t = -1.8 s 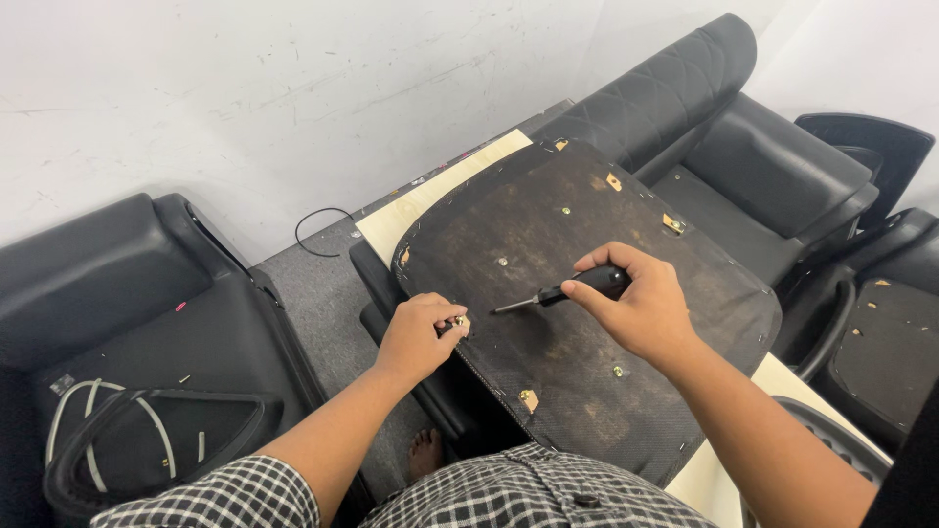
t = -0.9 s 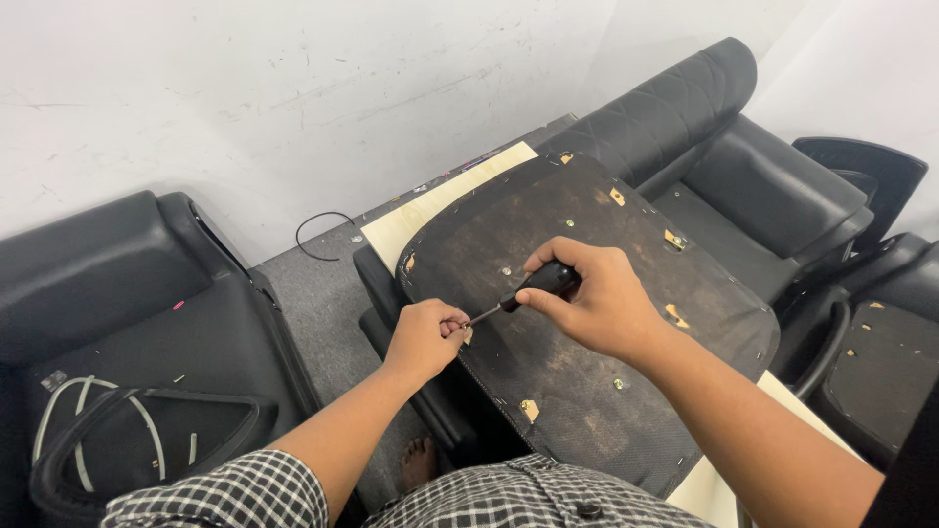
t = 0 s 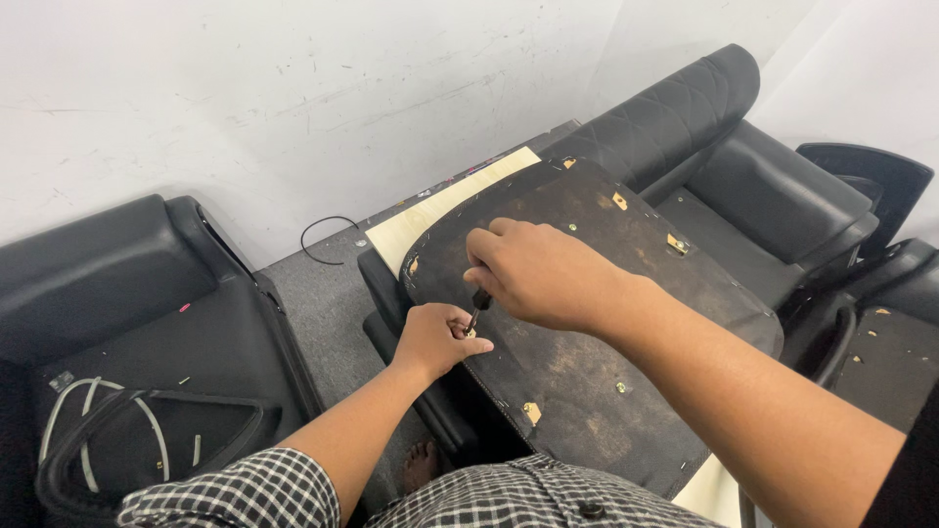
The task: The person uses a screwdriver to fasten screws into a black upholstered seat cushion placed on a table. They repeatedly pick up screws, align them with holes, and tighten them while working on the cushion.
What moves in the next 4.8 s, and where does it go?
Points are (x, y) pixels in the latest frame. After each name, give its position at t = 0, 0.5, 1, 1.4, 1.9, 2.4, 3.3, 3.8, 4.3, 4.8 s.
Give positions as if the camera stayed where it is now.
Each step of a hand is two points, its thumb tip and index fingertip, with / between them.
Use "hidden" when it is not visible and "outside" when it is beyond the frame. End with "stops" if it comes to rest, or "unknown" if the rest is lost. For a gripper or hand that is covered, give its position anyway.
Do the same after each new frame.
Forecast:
right hand: (467, 280)/(487, 267) (489, 280)/(498, 268) (507, 283)/(510, 278) (502, 299)/(489, 280) (471, 297)/(482, 278) (505, 305)/(507, 291) (493, 291)/(461, 258) (478, 309)/(471, 272) (493, 288)/(472, 247) (482, 304)/(481, 260)

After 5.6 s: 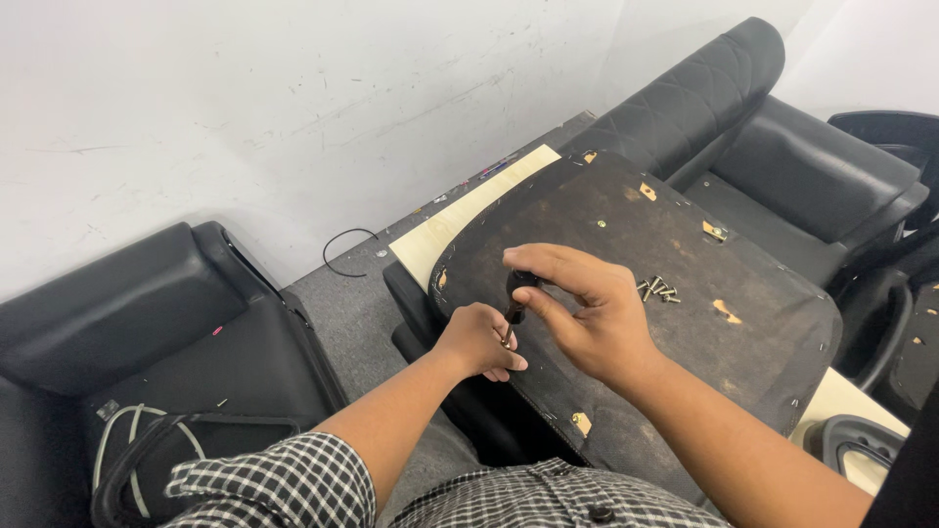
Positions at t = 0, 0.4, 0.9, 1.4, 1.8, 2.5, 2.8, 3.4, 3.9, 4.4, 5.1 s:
black-handled screwdriver: (516, 308) (520, 309) (518, 311) (516, 312) (517, 310) (518, 303) (519, 307) (507, 319) (506, 333) (514, 320) (525, 312)
left hand: (522, 363)/(508, 353) (521, 361)/(507, 353) (522, 361)/(508, 352) (522, 360)/(507, 352) (520, 354)/(504, 349) (522, 349)/(505, 344) stops
right hand: (520, 294)/(509, 256) (515, 297)/(511, 256) (528, 297)/(515, 257) (529, 295)/(516, 258) (536, 290)/(517, 257) (544, 297)/(522, 282) (528, 290)/(536, 279) (516, 313)/(510, 288) (518, 318)/(519, 305) (542, 331)/(532, 314) (551, 316)/(531, 292)

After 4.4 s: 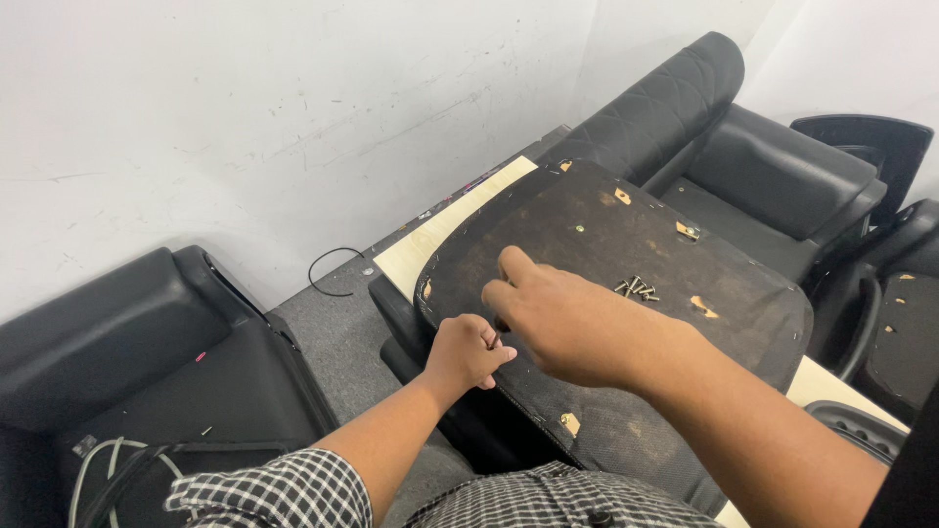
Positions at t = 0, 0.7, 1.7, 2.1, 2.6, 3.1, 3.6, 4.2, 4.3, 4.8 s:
left hand: (513, 351)/(490, 358) (513, 350)/(493, 355) (508, 359)/(493, 356) (508, 361)/(495, 357) (500, 364)/(493, 348) (501, 365)/(489, 357) (504, 369)/(486, 358) (498, 365)/(478, 371) (494, 365)/(478, 362) (507, 355)/(484, 339)
right hand: (528, 336)/(518, 319) (537, 320)/(516, 299) (485, 290)/(505, 278) (511, 312)/(522, 302) (528, 322)/(517, 302) (507, 332)/(506, 304) (484, 340)/(494, 306) (485, 337)/(490, 315) (486, 338)/(490, 312) (478, 317)/(506, 306)

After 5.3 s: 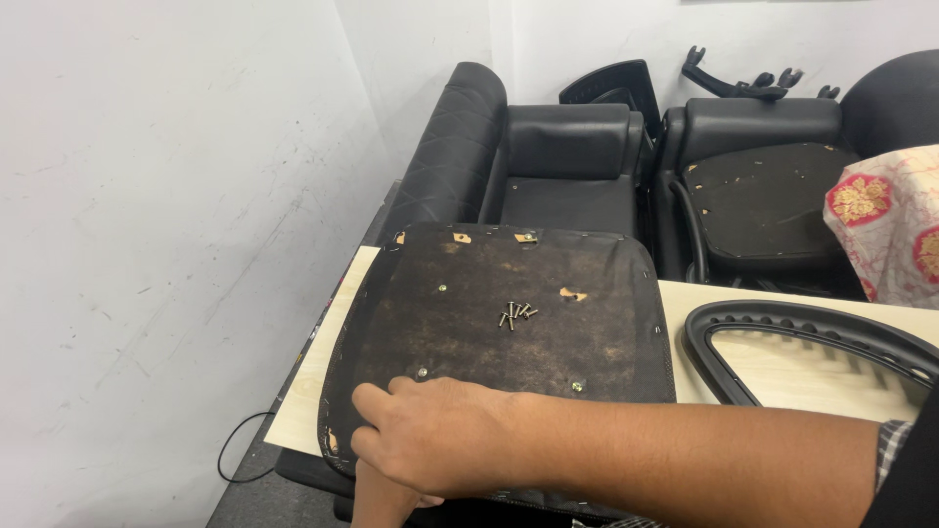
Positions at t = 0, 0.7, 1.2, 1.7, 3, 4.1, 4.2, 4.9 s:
right hand: (413, 485)/(394, 444) (398, 450)/(395, 416) (402, 440)/(393, 412) (406, 462)/(395, 442) (381, 437)/(408, 406) (425, 412)/(406, 402) (415, 422)/(411, 406) (421, 419)/(401, 408)

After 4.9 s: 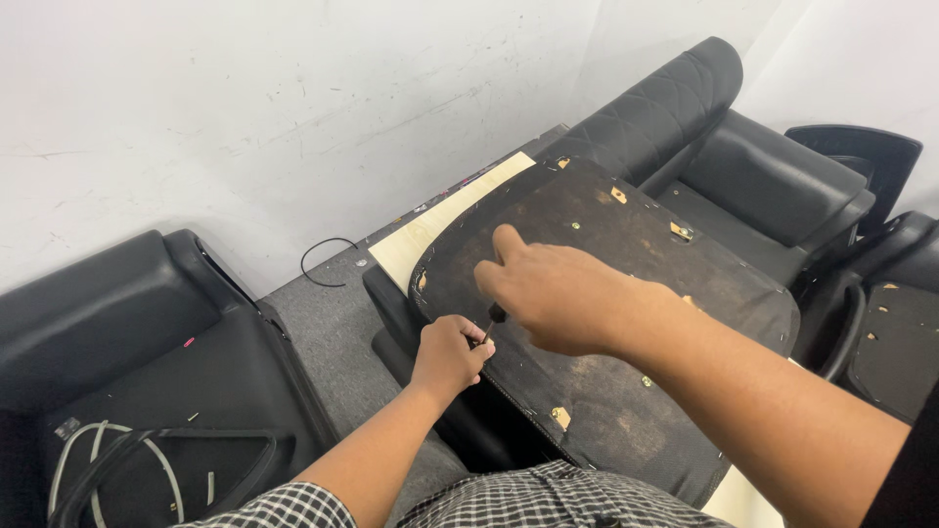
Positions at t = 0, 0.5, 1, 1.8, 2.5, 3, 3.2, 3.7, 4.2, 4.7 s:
black-handled screwdriver: (497, 311) (499, 320) (568, 304) (561, 325) (564, 316) stops
small metal screw: hidden hidden hidden hidden hidden hidden hidden (639, 292) (641, 307) (601, 282)
left hand: (493, 345)/(485, 347) (494, 344)/(485, 344) (493, 341)/(482, 337) (489, 350)/(475, 343) (487, 348)/(474, 340) (488, 349)/(474, 338) (488, 357)/(473, 339) (491, 367)/(475, 341) (491, 364)/(477, 339) (501, 349)/(482, 336)
right hand: (518, 306)/(505, 289) (488, 300)/(521, 295) (608, 258)/(605, 290) (609, 319)/(608, 334) (656, 309)/(661, 303) (648, 314)/(657, 300) (642, 323)/(653, 295) (644, 315)/(645, 292) (645, 311)/(646, 310) (601, 287)/(599, 287)

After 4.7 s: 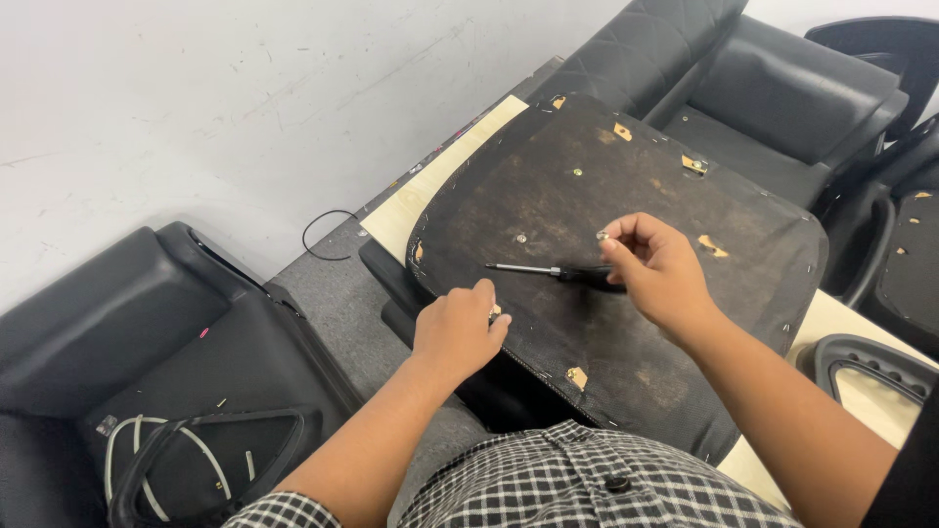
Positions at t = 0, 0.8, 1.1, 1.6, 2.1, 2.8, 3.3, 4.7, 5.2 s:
black-handled screwdriver: (568, 273) (568, 273) (568, 273) (574, 283) (543, 259) (499, 229) (540, 242) (547, 264) (548, 265)
small metal screw: (603, 236) (566, 250) (547, 253) (474, 256) (420, 258) (421, 257) (429, 259) stops
left hand: (505, 318)/(484, 306) (574, 257)/(571, 241) (554, 258)/(553, 248) (476, 275)/(481, 276) (417, 262)/(423, 261) (420, 257)/(424, 253) (424, 258)/(428, 267) (411, 264)/(424, 262) (420, 264)/(429, 267)
right hand: (603, 242)/(601, 242) (571, 255)/(566, 251) (578, 261)/(580, 259) (603, 304)/(598, 280) (570, 274)/(562, 256) (508, 219)/(528, 193) (559, 225)/(578, 210) (583, 251)/(589, 244) (584, 249)/(588, 244)

